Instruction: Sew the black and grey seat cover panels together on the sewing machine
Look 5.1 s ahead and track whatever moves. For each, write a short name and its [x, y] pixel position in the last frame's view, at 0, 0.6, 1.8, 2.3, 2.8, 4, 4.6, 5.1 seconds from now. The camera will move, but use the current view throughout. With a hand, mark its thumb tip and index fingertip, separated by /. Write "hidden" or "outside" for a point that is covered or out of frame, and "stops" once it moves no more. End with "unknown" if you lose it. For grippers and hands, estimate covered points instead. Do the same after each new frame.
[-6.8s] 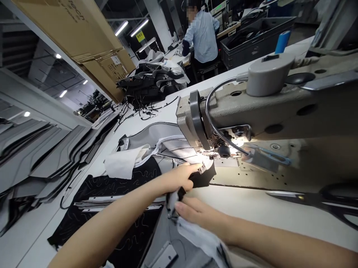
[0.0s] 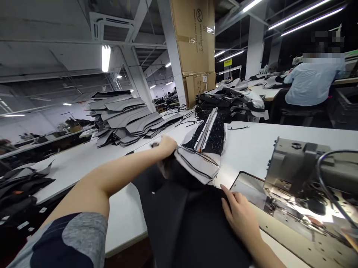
black and grey seat cover: [187, 182] [205, 178] [208, 174] [207, 170] [205, 173] [218, 165] [220, 163] [217, 162]
left hand: [173, 148]/[174, 151] [239, 207]/[243, 207] [214, 187]/[226, 180] [215, 173]/[225, 164] [234, 209]/[245, 212] [254, 203]/[264, 208] [264, 203]/[265, 206] [253, 193]/[264, 199]
right hand: [223, 200]/[221, 186] [238, 204]/[253, 186] [240, 192]/[243, 187] [240, 192]/[237, 186] [245, 195]/[243, 196] [256, 239]/[241, 218] [249, 224]/[239, 208] [250, 211]/[238, 205]

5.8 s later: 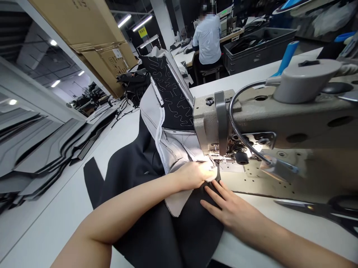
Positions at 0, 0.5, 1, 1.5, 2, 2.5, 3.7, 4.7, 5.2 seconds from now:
black and grey seat cover: [162, 159] [162, 158] [162, 158] [163, 159] [163, 159] [162, 159] [162, 154] [159, 148] [149, 148]
left hand: [206, 178]/[213, 174] [211, 176]/[215, 172] [213, 174]/[216, 173] [214, 172]/[216, 169] [215, 179]/[214, 170] [216, 184]/[216, 170] [211, 189]/[216, 165] [219, 188]/[216, 180] [131, 195]/[139, 186]
right hand: [213, 217]/[200, 201] [215, 214]/[202, 201] [213, 216]/[200, 202] [217, 212]/[203, 201] [218, 209]/[207, 197] [221, 211]/[210, 200] [186, 247]/[194, 206] [222, 206]/[210, 192] unknown

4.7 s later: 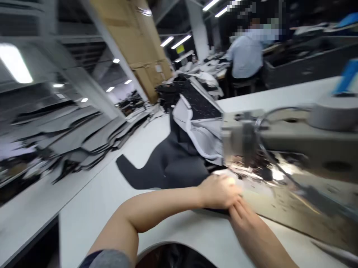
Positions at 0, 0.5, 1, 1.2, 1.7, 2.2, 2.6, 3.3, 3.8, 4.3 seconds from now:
black and grey seat cover: [185, 149] [177, 148] [174, 181] [174, 183] [177, 173] [180, 167] [180, 165] [181, 160] [182, 159] [181, 167]
left hand: [239, 200]/[237, 193] [157, 183]/[163, 178] outside/[157, 258] outside/[168, 249] [242, 196]/[235, 202] [229, 192]/[225, 193] [229, 191]/[228, 192] [236, 178]/[236, 179] [236, 180]/[234, 181] [184, 151]/[181, 151]

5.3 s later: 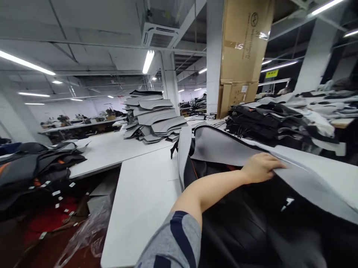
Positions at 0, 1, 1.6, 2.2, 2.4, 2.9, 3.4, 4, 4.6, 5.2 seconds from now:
black and grey seat cover: [257, 194] [232, 223] [229, 203] [225, 197] [224, 196] [224, 197] [225, 197] [227, 200] [236, 203] [239, 204]
left hand: [273, 170]/[284, 166] outside outside outside outside outside outside outside outside outside

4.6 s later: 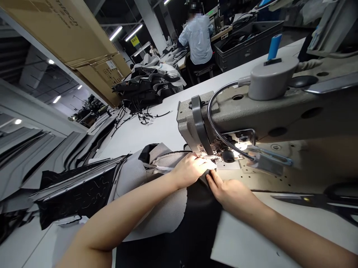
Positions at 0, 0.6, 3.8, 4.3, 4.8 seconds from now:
black and grey seat cover: [134, 195] [133, 195] [147, 200] [134, 232] [135, 230]
left hand: [206, 170]/[214, 166] [209, 170]/[213, 170] [210, 176]/[213, 177] [219, 266]/[212, 199] [203, 233]/[204, 195]
right hand: [223, 188]/[208, 175] [223, 188]/[210, 176] [218, 215]/[200, 210] unknown

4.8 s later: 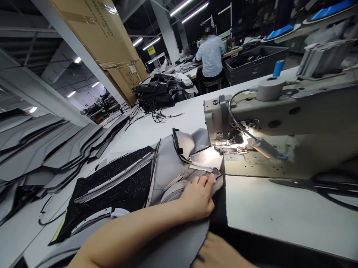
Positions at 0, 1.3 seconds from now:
black and grey seat cover: [157, 194] [161, 185]
left hand: [212, 201]/[214, 175] [211, 183]/[218, 180]

